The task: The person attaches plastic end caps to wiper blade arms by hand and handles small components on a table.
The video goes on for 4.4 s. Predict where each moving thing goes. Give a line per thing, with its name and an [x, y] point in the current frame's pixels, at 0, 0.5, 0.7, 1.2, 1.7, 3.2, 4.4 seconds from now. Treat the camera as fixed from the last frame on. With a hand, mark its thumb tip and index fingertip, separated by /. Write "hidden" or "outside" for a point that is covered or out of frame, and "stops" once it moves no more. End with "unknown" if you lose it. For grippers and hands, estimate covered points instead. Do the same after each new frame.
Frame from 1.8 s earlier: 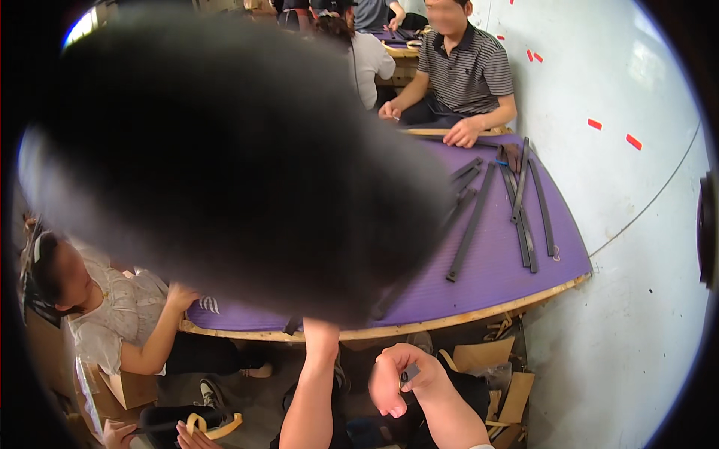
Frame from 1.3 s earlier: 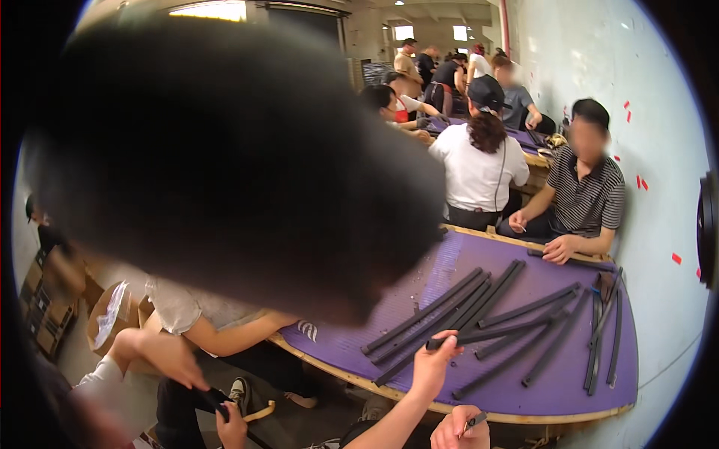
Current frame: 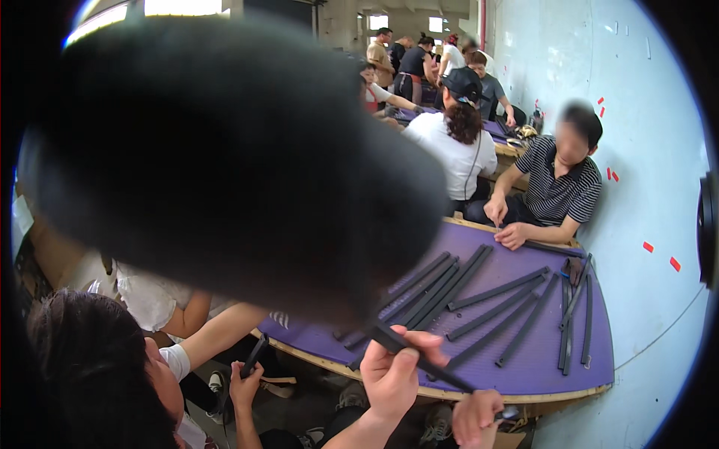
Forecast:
black wiper arm with end caps: [425, 361] [407, 377] [408, 384] [446, 363] [455, 369] [455, 365] [479, 341]
black adhesive strip with yellow backing: [507, 414] [532, 406] [526, 407] [512, 408] [464, 383] [456, 375] [490, 373]
left hand: [406, 354]/[402, 327] [372, 317]/[391, 293] [376, 321]/[396, 297] [439, 352]/[464, 339] [448, 355]/[470, 354] [443, 354]/[460, 346] [483, 265]/[490, 272]
right hand: [503, 422]/[489, 422] [525, 410]/[517, 412] [517, 413]/[510, 413] [498, 396]/[505, 390] [465, 368]/[474, 357] [463, 364]/[470, 356] [502, 347]/[491, 348]

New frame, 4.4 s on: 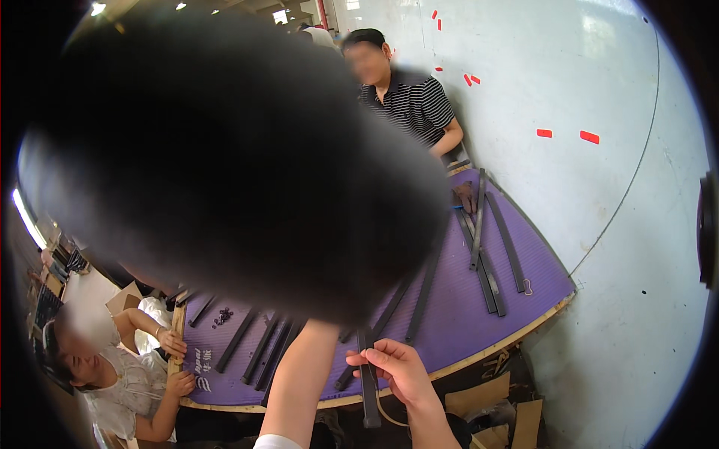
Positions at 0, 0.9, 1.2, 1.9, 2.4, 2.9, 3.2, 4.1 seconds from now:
black wiper arm with end caps: [365, 339] [370, 391] [373, 394] [378, 403] [270, 276] [285, 421] [299, 428] [301, 389]
black adhesive strip with yellow backing: [370, 382] [375, 388] [379, 399] [382, 408] [355, 429] outside [337, 399] [295, 407]
left hand: [347, 252]/[356, 256] [351, 261]/[364, 262] [357, 260]/[370, 261] [340, 245]/[331, 244] [274, 236]/[269, 242] [256, 376]/[260, 351] [294, 391]/[297, 362] [300, 394]/[300, 374]
right hand: [370, 351]/[361, 354] [368, 352]/[362, 354] [371, 352]/[365, 355] [381, 362]/[372, 368] [342, 393]/[336, 397] outside/[357, 448] [338, 409]/[343, 407] [299, 408]/[298, 395]

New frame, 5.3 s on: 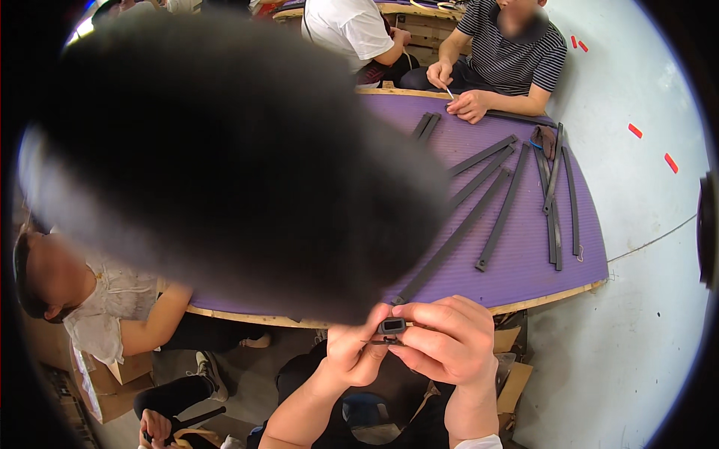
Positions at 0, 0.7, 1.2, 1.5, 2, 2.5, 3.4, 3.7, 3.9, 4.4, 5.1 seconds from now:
black wiper arm with end caps: [391, 328] [383, 333] [384, 335] [383, 337] [384, 340] [389, 352] [388, 346] [385, 343] [388, 341] [396, 335] [396, 324]
black adhesive strip with yellow backing: [386, 342] [374, 347] [372, 348] [372, 350] [374, 351] [378, 363] [401, 356] [409, 358] [413, 357] [427, 352] [429, 343]
left hand: [397, 346]/[384, 299] [391, 352]/[377, 305] [380, 365]/[380, 309] [384, 364]/[381, 309] [385, 354]/[383, 317] [392, 362]/[388, 331] [389, 354]/[389, 324] [384, 355]/[388, 323] [382, 353]/[390, 322] [388, 347]/[400, 317] [386, 335]/[403, 309]
right hand: [392, 343]/[410, 332] [384, 345]/[400, 335] [386, 343]/[403, 336] [386, 345]/[401, 338] [387, 346]/[402, 339] [389, 358]/[404, 350] [386, 350]/[403, 344] [385, 348]/[403, 343] [386, 347]/[405, 341] [396, 342]/[418, 335] [399, 332]/[416, 325]

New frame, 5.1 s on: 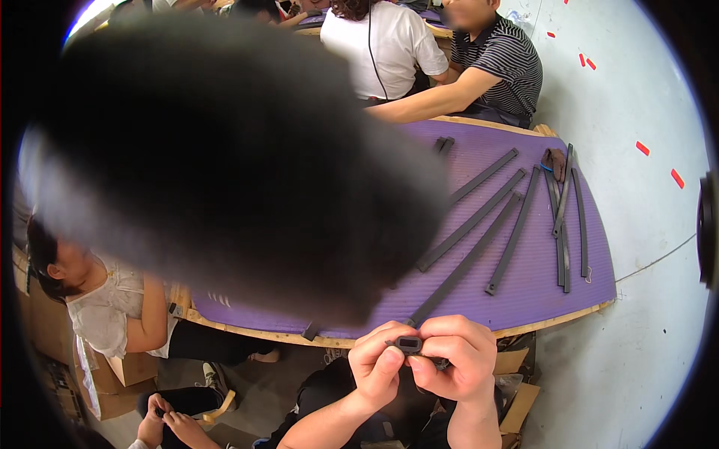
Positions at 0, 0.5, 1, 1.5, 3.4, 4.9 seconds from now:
black wiper arm with end caps: [408, 346] [415, 327] [411, 333] [407, 330] [407, 334] [408, 311]
black adhesive strip with yellow backing: [438, 364] [441, 339] [440, 342] [439, 339] [438, 344] [435, 334]
left hand: [398, 356]/[414, 331] [388, 308]/[411, 304] [406, 345]/[405, 312] [406, 339]/[404, 309] [404, 338]/[413, 307] [411, 316]/[416, 289]
right hand: [410, 353]/[426, 347] [419, 335]/[431, 330] [420, 336]/[427, 334] [418, 336]/[427, 331] [407, 349]/[428, 338] [414, 328]/[423, 322]

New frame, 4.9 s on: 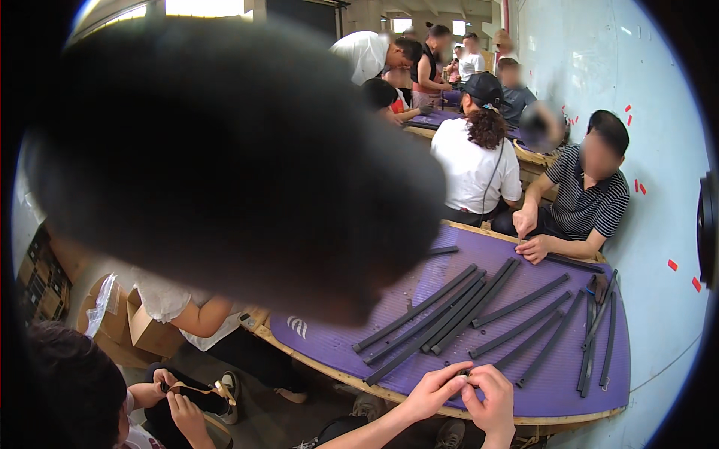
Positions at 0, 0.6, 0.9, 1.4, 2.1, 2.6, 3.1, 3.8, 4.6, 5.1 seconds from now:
black wiper arm with end caps: [463, 375] [460, 375] [462, 394] [452, 381] [466, 379] [462, 378] [398, 416] [392, 419] [394, 417] [414, 417]
black adhesive strip with yellow backing: [479, 393] [475, 393] [498, 413] [486, 409] [488, 401] [474, 410] [466, 412] [466, 417] [477, 407] [467, 412]
left hand: [463, 380]/[471, 364] [464, 380]/[469, 361] [464, 399]/[472, 375] [467, 382]/[464, 380] [481, 379]/[465, 382] [468, 381]/[464, 367] [459, 388]/[459, 375] [466, 391]/[452, 394] [472, 382]/[460, 385] [483, 387]/[475, 390]
right hand: [466, 386]/[473, 383] [463, 379]/[471, 379] [500, 363]/[497, 367] [503, 362]/[500, 360] [509, 357]/[508, 346] [500, 358]/[509, 340] [493, 363]/[493, 347] [504, 363]/[501, 352] [525, 362]/[517, 352] [510, 361]/[502, 362]

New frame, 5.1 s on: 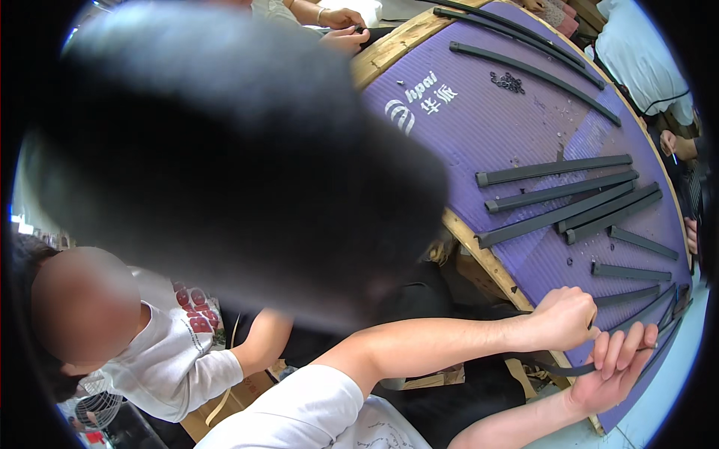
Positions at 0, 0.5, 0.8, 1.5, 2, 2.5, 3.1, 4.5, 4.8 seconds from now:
black wiper arm with end caps: [500, 313] [498, 350] [497, 346] [499, 344] [505, 349] [598, 306] [580, 294] [554, 417] [538, 423]
black adhesive strip with yellow backing: [572, 370] [511, 340] [450, 347] [549, 340] [548, 350] [555, 345] [565, 332] [587, 333] [579, 339]
left hand: [588, 330]/[579, 326] [588, 329]/[577, 327] [585, 327]/[574, 324] [594, 336]/[599, 325] [586, 345]/[588, 332] [599, 333]/[594, 325] [589, 317]/[587, 303] [558, 448]/[566, 436] outside
right hand: [650, 349]/[644, 341] [561, 298]/[542, 291] [516, 294]/[489, 269] [627, 314]/[626, 277] [628, 315]/[620, 281] [627, 308]/[619, 280] [629, 323]/[625, 295] [627, 299]/[610, 286] [615, 302]/[593, 293]

